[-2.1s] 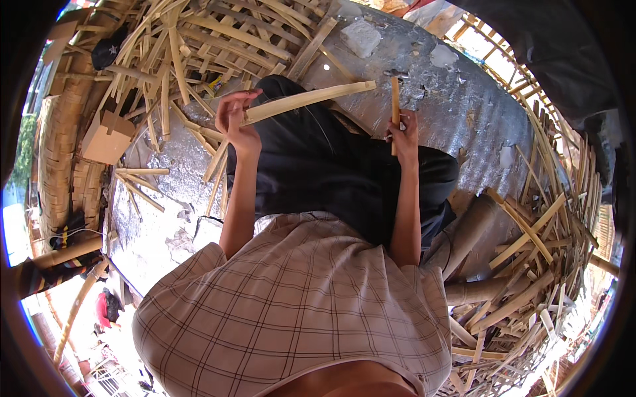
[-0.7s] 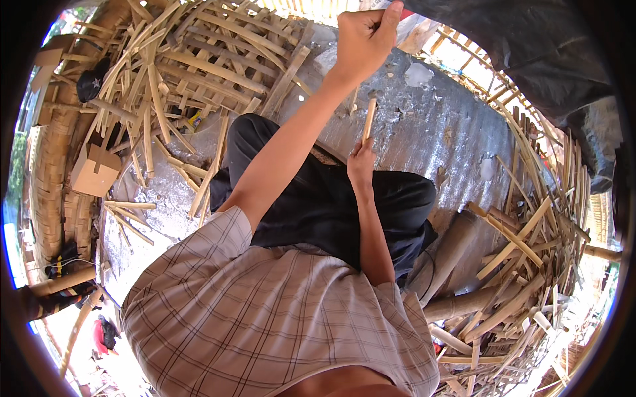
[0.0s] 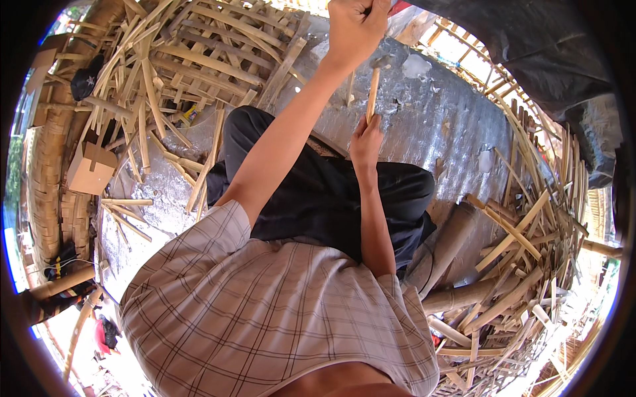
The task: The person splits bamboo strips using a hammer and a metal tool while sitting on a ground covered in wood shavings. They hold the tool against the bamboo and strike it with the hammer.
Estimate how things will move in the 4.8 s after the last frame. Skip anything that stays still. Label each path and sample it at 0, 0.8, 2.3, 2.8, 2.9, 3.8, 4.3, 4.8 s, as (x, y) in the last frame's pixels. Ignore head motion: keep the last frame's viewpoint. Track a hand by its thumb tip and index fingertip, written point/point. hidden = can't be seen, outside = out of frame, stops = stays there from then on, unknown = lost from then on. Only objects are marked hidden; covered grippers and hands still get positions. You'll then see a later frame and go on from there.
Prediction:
long bamboo strip: (351, 85) (347, 83) (336, 60) (349, 49) (348, 49) (332, 87) (319, 67) (328, 57)
wooden-handled hammer: (373, 94) (362, 121) (362, 130) (363, 130) (363, 130) (372, 132) stops
left hand: outside/(384, 27) outside/(375, 21) (341, 31)/(319, 19) (349, 65)/(339, 35) (349, 66)/(340, 37) (334, 27)/(319, 18) (334, 82)/(337, 91) (324, 72)/(323, 86)
right hand: (362, 118)/(367, 122) (355, 140)/(359, 142) (355, 141)/(355, 147) (356, 142)/(355, 149) (357, 142)/(355, 149) (363, 139)/(361, 146) stops

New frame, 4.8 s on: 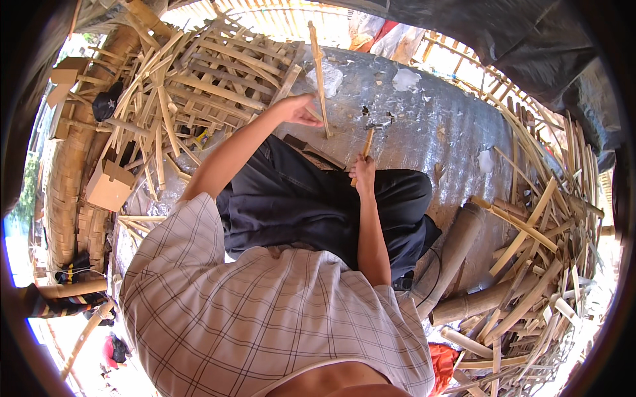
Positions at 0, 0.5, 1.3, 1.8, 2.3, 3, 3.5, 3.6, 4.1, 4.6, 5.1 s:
long bamboo strip: (320, 79) (323, 79) (313, 105) (306, 105) (308, 103) (303, 104) (224, 128) (210, 134) (174, 201) stops
wooden-handled hammer: (367, 146) (360, 143) (339, 144) (340, 127) (337, 147) (340, 141) (357, 154) (355, 153) (358, 153) (350, 133) (361, 137)
left hand: (317, 93)/(319, 107) (319, 6)/(331, 10) (274, 23)/(288, 37) (261, 32)/(273, 41) (260, 31)/(271, 39) (245, 39)/(259, 46) (139, 168)/(146, 168) (137, 204)/(140, 201) (209, 232)/(205, 229) (259, 171)/(233, 159) (263, 177)/(241, 158)
right hand: (358, 152)/(358, 159) (354, 155)/(353, 161) (338, 165)/(343, 164) (337, 156)/(340, 157) (341, 165)/(346, 163) (340, 160)/(344, 160) (354, 164)/(355, 170) (352, 164)/(355, 170) (355, 163)/(358, 169) (357, 149)/(364, 148) (386, 165)/(388, 154)

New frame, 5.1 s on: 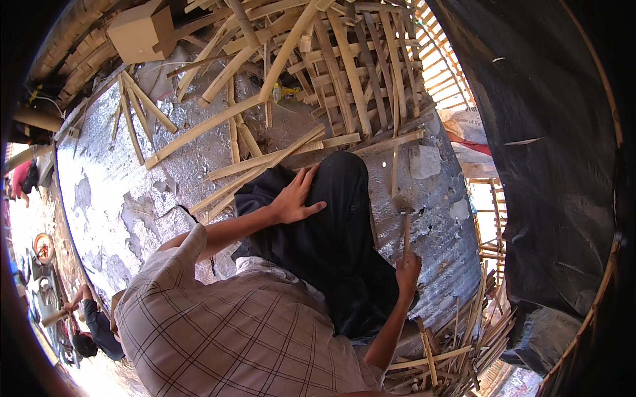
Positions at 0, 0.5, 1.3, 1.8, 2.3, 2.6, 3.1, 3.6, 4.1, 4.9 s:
metal knife: (379, 233) (379, 233) (379, 233) (379, 233) (379, 233) (379, 233) (389, 228) (419, 235) (433, 236) (430, 212)
black cloth: (328, 238) (324, 250) (360, 258) (347, 251) (332, 251) stops
left hand: (324, 207)/(318, 165) (294, 208)/(303, 205) (433, 187)/(430, 175) (432, 176)/(425, 160) (358, 219)/(353, 202) (359, 219)/(357, 205) (378, 202)/(371, 191) (379, 198)/(370, 193) (385, 174)/(381, 169) (394, 191)/(404, 178)
right hand: (398, 263)/(406, 257) (367, 319)/(377, 307) (433, 321)/(432, 320) (402, 300)/(407, 298) (383, 283)/(388, 283) (390, 238)/(393, 240) (388, 234)/(392, 225) (409, 239)/(413, 236) (415, 242)/(419, 240) (416, 221)/(415, 225)

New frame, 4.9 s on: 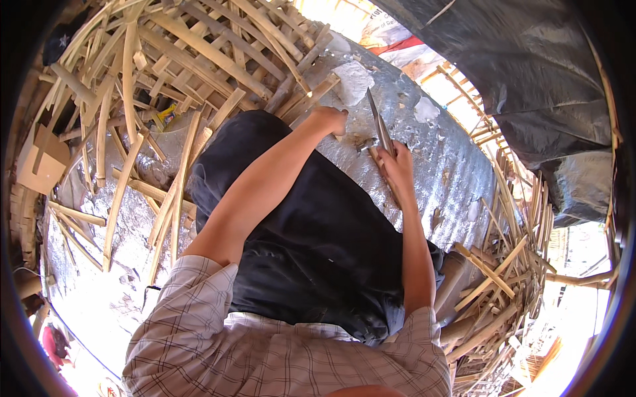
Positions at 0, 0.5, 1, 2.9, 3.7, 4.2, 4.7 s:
metal knife: (382, 127) (373, 97) (373, 96) (370, 95) (368, 95) (374, 94) (365, 104)
left hand: (337, 133)/(340, 114) (339, 142)/(337, 137) (344, 144)/(342, 137) stops
right hand: (380, 148)/(383, 153) (380, 113)/(386, 105) (379, 113)/(389, 106) (386, 117)/(393, 103) (381, 118)/(385, 108) (375, 111)/(382, 120) (367, 129)/(380, 122)

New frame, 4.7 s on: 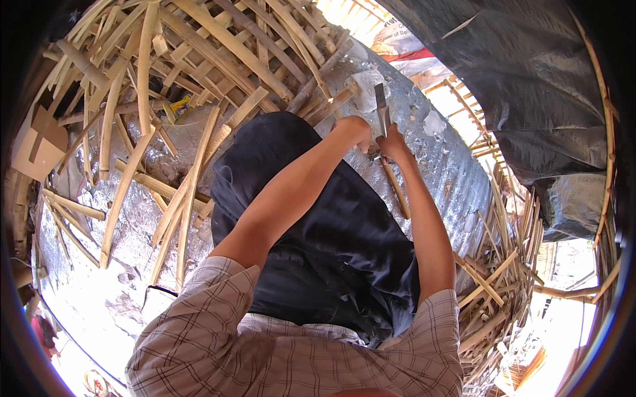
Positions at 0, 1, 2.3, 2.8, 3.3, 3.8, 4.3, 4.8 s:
metal knife: (383, 114) (381, 106) (382, 104) (381, 99) (382, 92) (385, 104) (384, 96) (381, 95)
left hand: (360, 153)/(358, 145) (364, 155)/(362, 146) (364, 159)/(360, 148) (369, 162)/(367, 150) (351, 171)/(347, 158) (358, 166)/(355, 155) (371, 175)/(369, 164) (365, 165)/(355, 155)
right hand: (379, 137)/(392, 131) (389, 130)/(395, 119) (385, 132)/(395, 119) (381, 122)/(391, 113) (370, 110)/(381, 101) (390, 130)/(398, 120) (385, 117)/(394, 108) (379, 116)/(388, 107)

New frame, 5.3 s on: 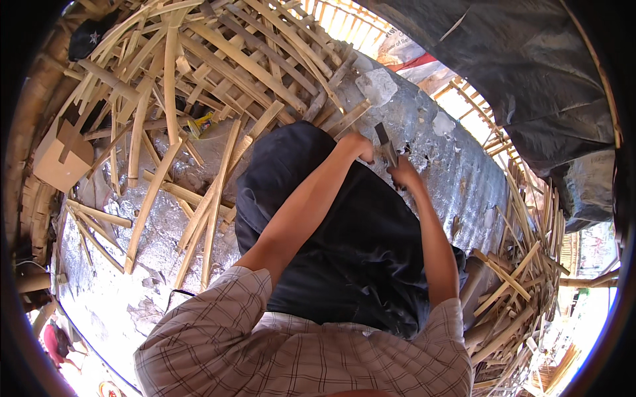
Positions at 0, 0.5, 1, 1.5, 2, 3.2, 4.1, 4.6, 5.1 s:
wooden-handled hammer: (405, 176) (405, 176) (405, 176) (393, 173) (433, 145) (490, 299) (448, 383) (480, 350) (495, 327)
metal knife: (389, 151) (408, 166) (388, 155) (376, 133) (392, 131) (421, 173) (384, 172) (363, 160) (357, 161)
left hand: (370, 166)/(363, 157) (377, 153)/(370, 147) (397, 166)/(389, 165) (383, 144)/(377, 143) (391, 150)/(387, 134) (422, 173)/(425, 175) (381, 181)/(384, 179) (364, 163)/(366, 165) (359, 162)/(360, 164)
right hand: (388, 171)/(394, 166) (397, 179)/(400, 182) (380, 181)/(377, 167) (392, 187)/(400, 184) (415, 167)/(414, 171) (477, 303)/(473, 308) (440, 377)/(433, 382) (469, 360)/(474, 359) (485, 338)/(493, 340)

